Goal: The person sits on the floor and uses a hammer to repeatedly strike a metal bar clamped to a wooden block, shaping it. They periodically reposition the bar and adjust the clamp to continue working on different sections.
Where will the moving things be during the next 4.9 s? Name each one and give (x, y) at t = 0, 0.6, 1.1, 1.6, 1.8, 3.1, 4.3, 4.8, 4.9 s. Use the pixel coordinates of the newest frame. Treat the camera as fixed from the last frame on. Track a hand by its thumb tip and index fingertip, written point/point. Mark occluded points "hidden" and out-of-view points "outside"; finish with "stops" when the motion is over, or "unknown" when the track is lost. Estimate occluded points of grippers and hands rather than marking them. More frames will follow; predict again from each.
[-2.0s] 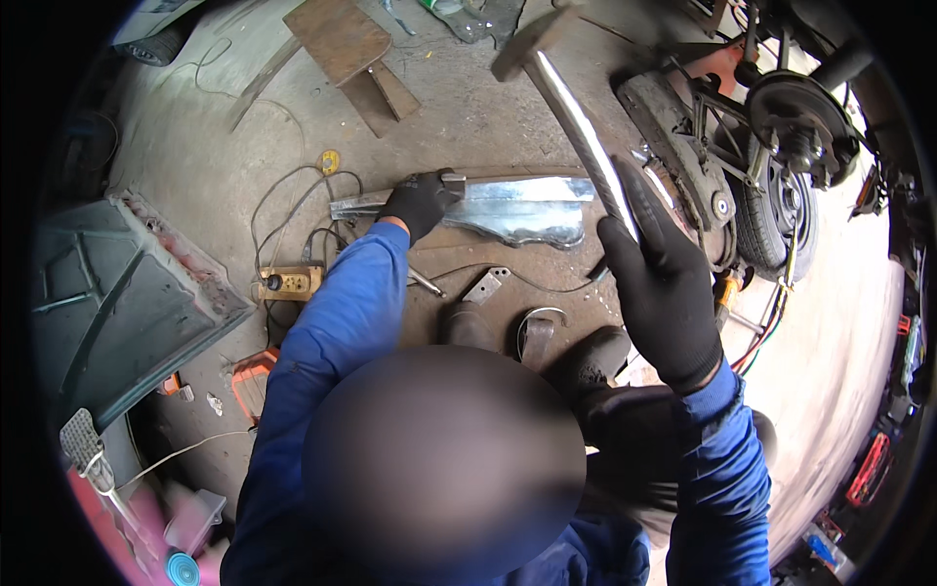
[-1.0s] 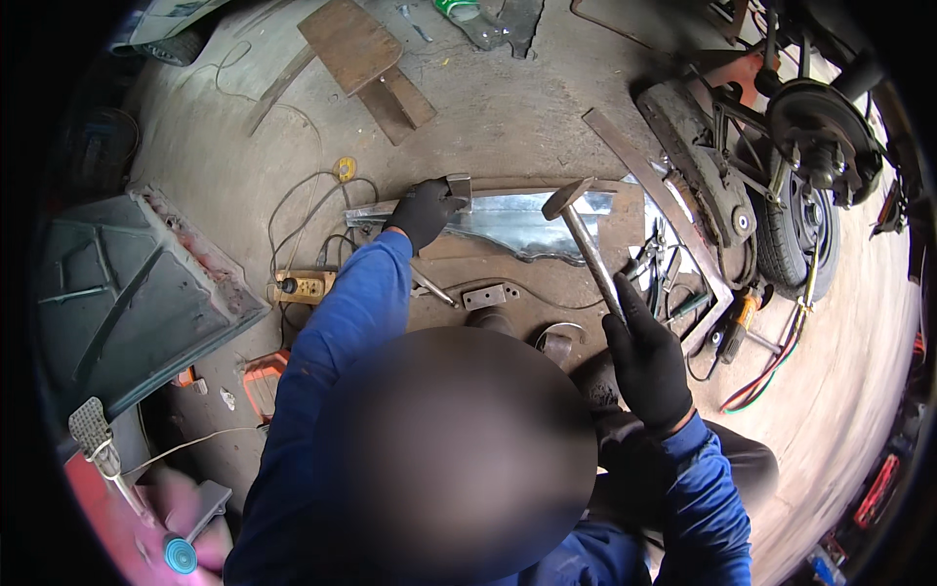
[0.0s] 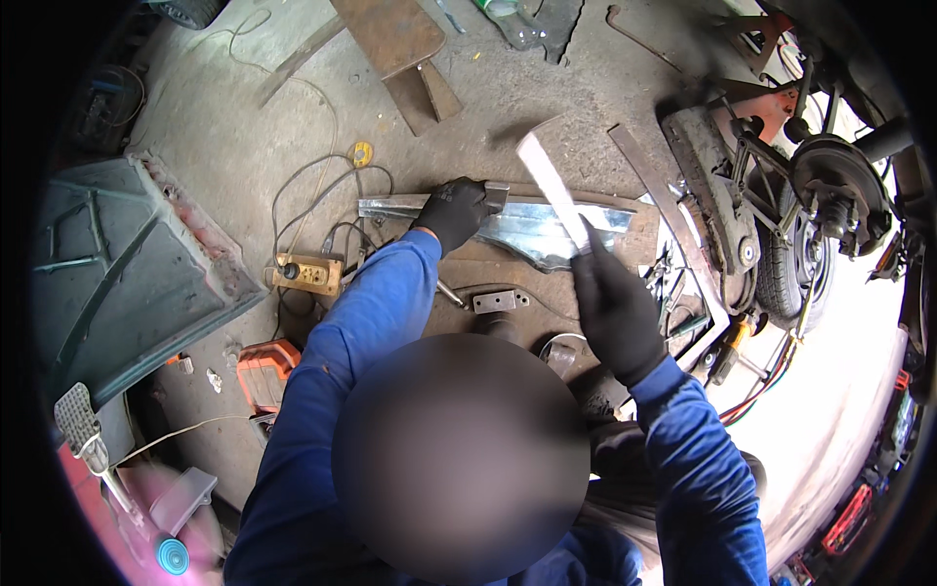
steel-handled hammer: (550, 188) (552, 196) (568, 175) (584, 178) (633, 143) (598, 200) (652, 169) (696, 318) (700, 320)
flat steel chisel block: (495, 196) (499, 198) (502, 200) (507, 201) (508, 200) (519, 205) (525, 212) (502, 197) (502, 194)
left hand: (489, 209)/(482, 203) (496, 207)/(486, 203) (496, 208)/(488, 207) (498, 214)/(494, 209) (499, 216)/(494, 208) (519, 215)/(508, 208) (527, 224)/(517, 216) (508, 210)/(494, 201) (507, 210)/(495, 200)
right hand: (577, 261)/(585, 204) (579, 267)/(587, 215) (592, 266)/(604, 211) (605, 271)/(623, 213) (611, 269)/(636, 208) (615, 279)/(630, 231) (650, 282)/(674, 222) (695, 407)/(711, 359) (698, 412)/(717, 361)

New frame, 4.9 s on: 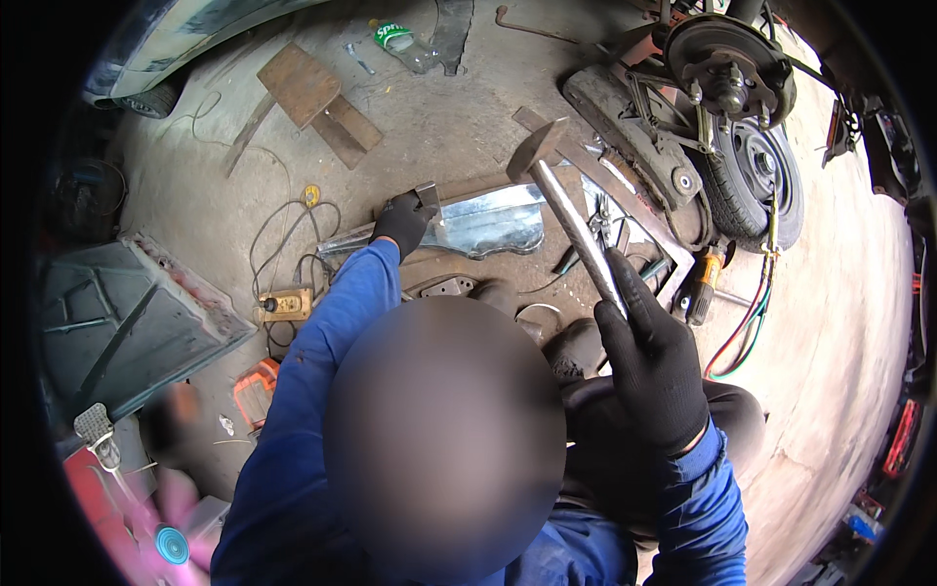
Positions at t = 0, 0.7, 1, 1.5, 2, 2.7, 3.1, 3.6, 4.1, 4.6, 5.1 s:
steel-handled hammer: (571, 223) (549, 227) (503, 204) (463, 201) (471, 193) (479, 173) (487, 203) (478, 190) (477, 202) (486, 146) (481, 153)
flat steel chisel block: (427, 198) (433, 200) (435, 202) (435, 204) (436, 206) (443, 205) (439, 205) (446, 205) (451, 208) (455, 205) (464, 203)
left hand: (433, 209)/(425, 205) (435, 208)/(428, 205) (436, 209)/(430, 204) (439, 212)/(430, 208) (438, 215)/(436, 211) (439, 216)/(439, 211) (429, 221)/(438, 217) (445, 216)/(445, 213) (447, 217)/(445, 212) (447, 215)/(450, 212) (457, 220)/(455, 215)
right hand: (607, 317)/(616, 262) (579, 294)/(591, 257) (536, 269)/(544, 232) (498, 247)/(499, 208) (504, 245)/(509, 208) (495, 242)/(494, 192) (518, 258)/(522, 218) (514, 242)/(518, 202) (507, 248)/(509, 211) (520, 217)/(530, 175) (518, 228)/(525, 187)

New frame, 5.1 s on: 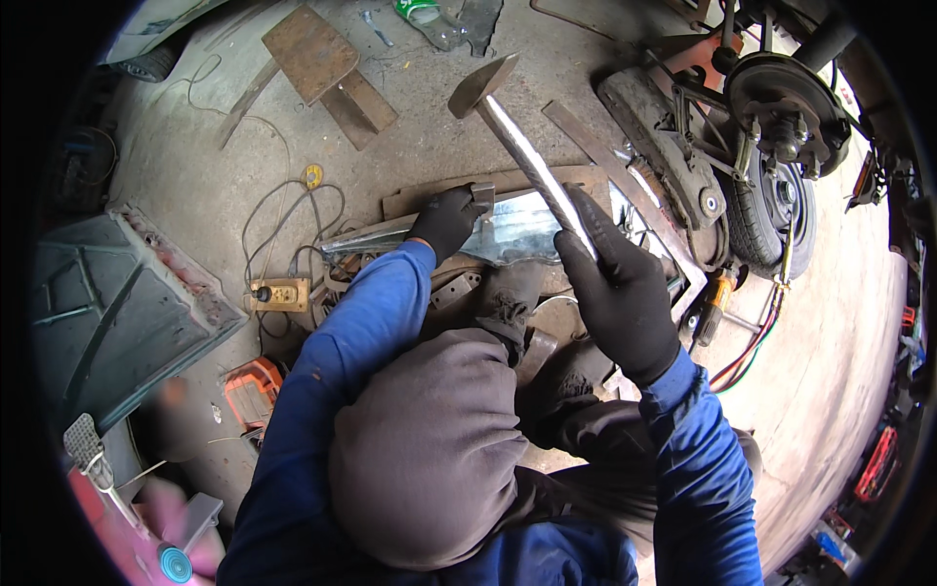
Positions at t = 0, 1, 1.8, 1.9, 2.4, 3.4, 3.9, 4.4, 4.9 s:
steel-handled hammer: (530, 163) (546, 175) (580, 264) (575, 268) (547, 255) (529, 237) (616, 229) (618, 227) (607, 223)
flat steel chisel block: (482, 198) (483, 203) (457, 201) (459, 208) (469, 205) (469, 165) (484, 185) (494, 199) (495, 192)
left hand: (473, 216)/(471, 209) (481, 215)/(472, 212) (461, 215)/(456, 208) (463, 218)/(464, 206) (475, 225)/(479, 219) (477, 184)/(477, 176) (492, 204)/(481, 194) (498, 215)/(488, 205) (492, 211)/(490, 198)
right hand: (564, 256)/(574, 208) (576, 253)/(586, 205) (586, 310)/(596, 288) (581, 311)/(591, 292) (551, 297)/(561, 277) (541, 282)/(553, 261) (613, 255)/(609, 259) (611, 255)/(609, 258) (609, 267)/(616, 258)

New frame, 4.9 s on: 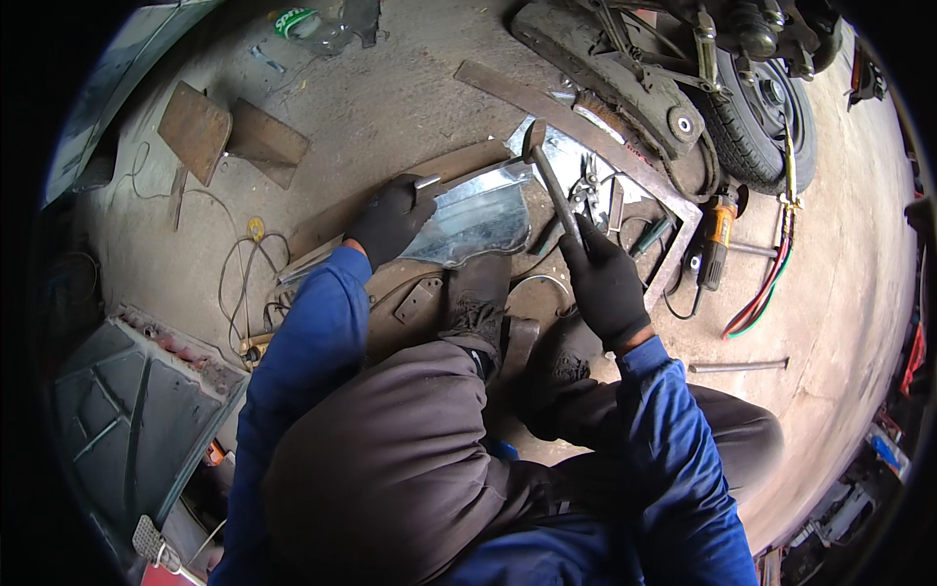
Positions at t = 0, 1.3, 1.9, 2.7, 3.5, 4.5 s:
steel-handled hammer: (553, 188) (506, 222) (502, 245) (498, 245) (418, 150) (483, 164)
flat steel chisel block: (426, 186) (425, 210) (406, 229) (412, 196) (435, 182) (457, 182)
left hand: (428, 208)/(424, 193) (433, 221)/(435, 207) (419, 235)/(421, 218) (418, 201)/(408, 199) (438, 196)/(425, 189) (450, 193)/(455, 189)
right hand: (565, 242)/(577, 224) (545, 312)/(557, 262) (539, 315)/(549, 269) (531, 328)/(542, 275) (480, 253)/(476, 187) (536, 246)/(535, 187)

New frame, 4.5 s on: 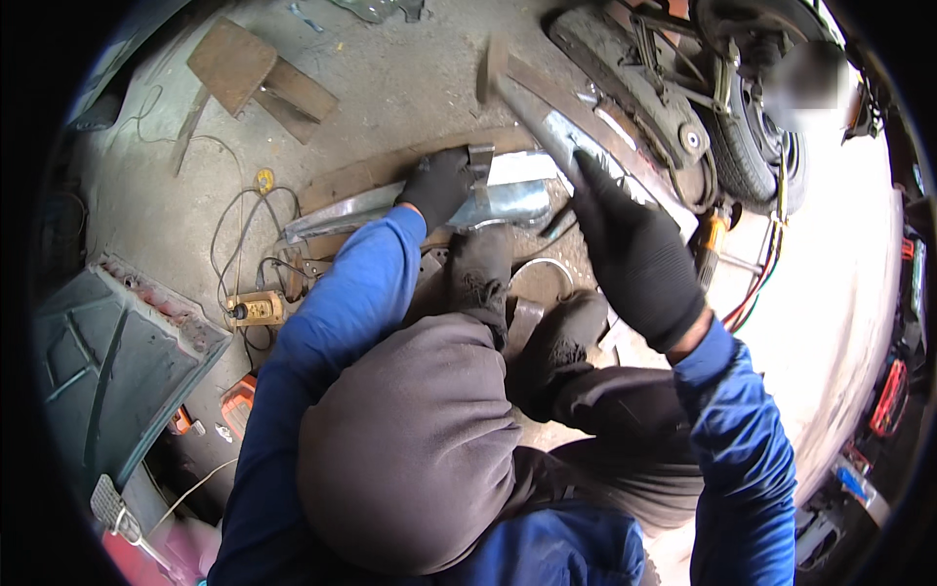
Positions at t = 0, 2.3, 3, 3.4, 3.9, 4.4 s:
steel-handled hammer: (542, 129) (619, 216) stops
shiny tapered sheet-metal panel: (451, 198) (437, 203) (427, 200) (202, 161) (414, 113) (493, 187)
left hand: (471, 170)/(474, 168) (399, 298)/(395, 291) (299, 220)/(357, 188) unknown
right hand: (579, 208)/(581, 159) (521, 191)/(529, 146) (653, 212)/(637, 166) (666, 327)/(714, 250) (600, 309)/(612, 197) (597, 257)/(590, 241)

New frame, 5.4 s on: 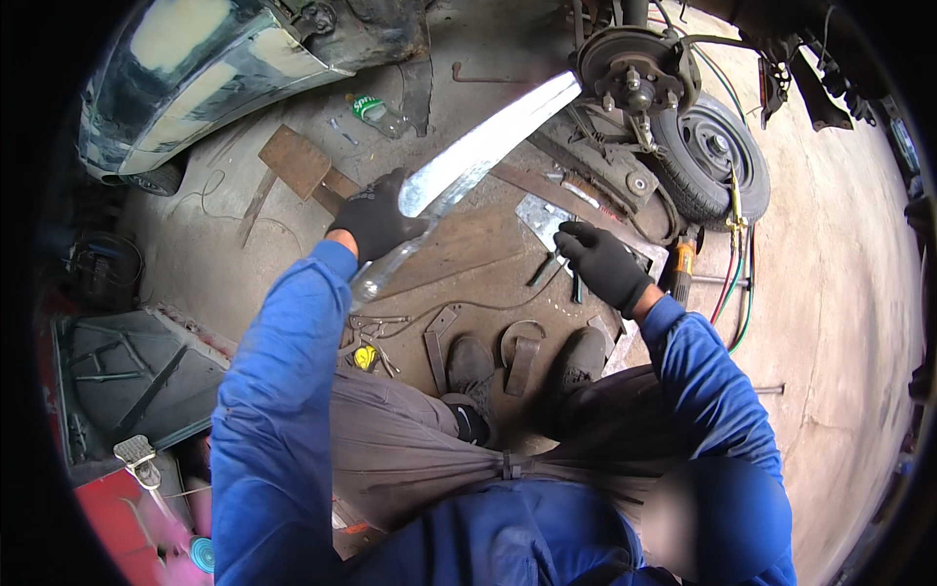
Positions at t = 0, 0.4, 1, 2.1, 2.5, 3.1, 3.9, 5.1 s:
steel-handled hammer: (599, 265) (599, 265) (601, 270) (606, 264) (606, 264) (606, 264) (606, 264) (619, 273)
shiny tapered sheet-metal panel: (451, 179) (425, 261) (418, 269) (378, 259) (522, 222) (542, 189) (396, 232) (389, 208)
rusty I-beam anvil stand: (306, 168) (306, 168) (306, 168) (306, 168) (306, 168) (320, 180) (420, 200) (420, 200)
left hand: (426, 225)/(405, 178) (386, 290)/(389, 251) (389, 283)/(394, 251) (368, 263)/(359, 225) (286, 185)/(293, 192) (328, 183)/(338, 186) (360, 230)/(375, 247) (352, 198)/(376, 192)
right hand: (557, 241)/(560, 233) (582, 310)/(593, 303) (589, 299)/(606, 287) (509, 295)/(524, 274) (628, 298)/(645, 302) (639, 283)/(651, 294) (488, 286)/(508, 290) (589, 299)/(604, 286)

